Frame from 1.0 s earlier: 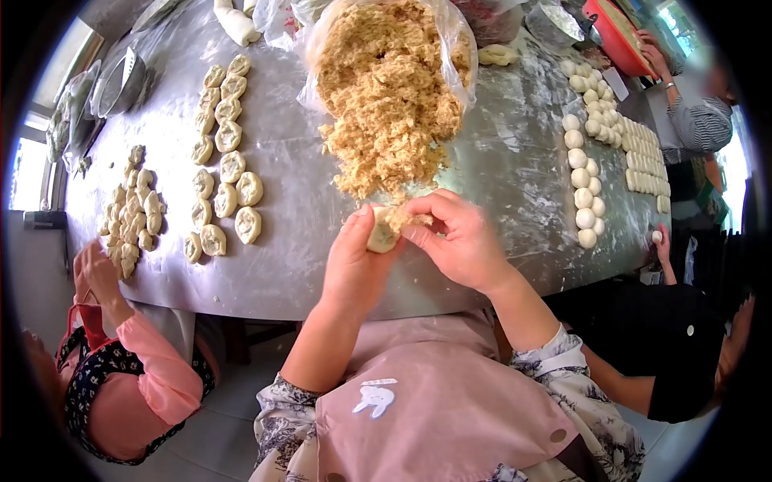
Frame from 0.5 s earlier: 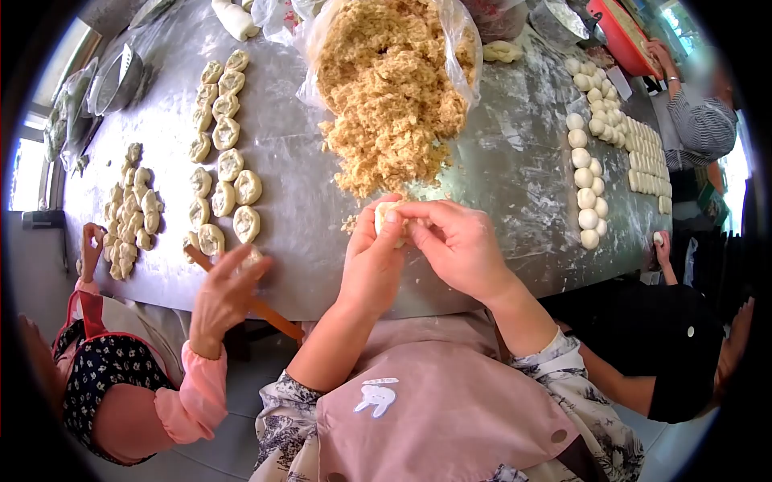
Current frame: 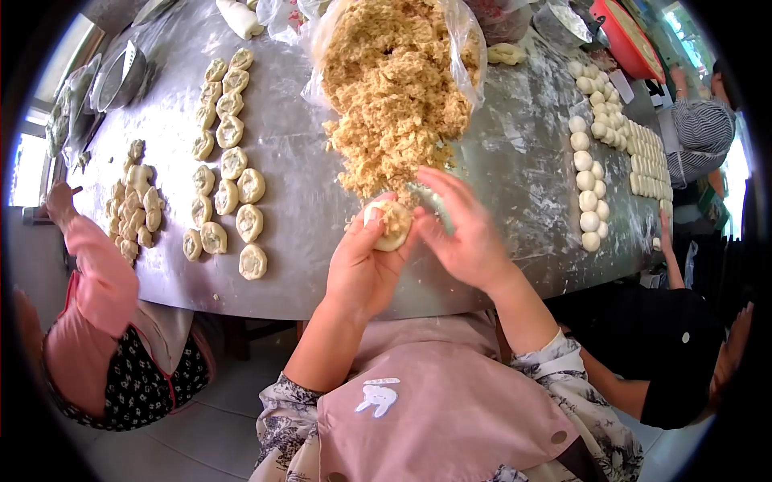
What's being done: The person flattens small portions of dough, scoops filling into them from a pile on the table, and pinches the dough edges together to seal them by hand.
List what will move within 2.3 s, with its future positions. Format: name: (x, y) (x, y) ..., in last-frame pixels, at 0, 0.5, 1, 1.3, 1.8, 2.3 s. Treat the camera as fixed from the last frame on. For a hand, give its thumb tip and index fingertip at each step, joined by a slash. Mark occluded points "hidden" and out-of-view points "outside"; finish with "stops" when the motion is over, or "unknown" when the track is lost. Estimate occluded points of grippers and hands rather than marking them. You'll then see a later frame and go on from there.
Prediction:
round white dough piece: (388, 227) (401, 235) (407, 239) (395, 235) (408, 241) hidden
pinch of golden filling: (393, 221) (404, 233) hidden hidden hidden hidden
left hand: (374, 214)/(391, 193) (401, 229)/(417, 209) (404, 229)/(419, 203) (401, 232)/(410, 203) (405, 245)/(417, 213) (450, 296)/(395, 180)
right hand: (418, 216)/(425, 174) (386, 270)/(402, 202) (408, 248)/(398, 214) (406, 231)/(395, 208) (422, 247)/(398, 179) (406, 258)/(404, 192)

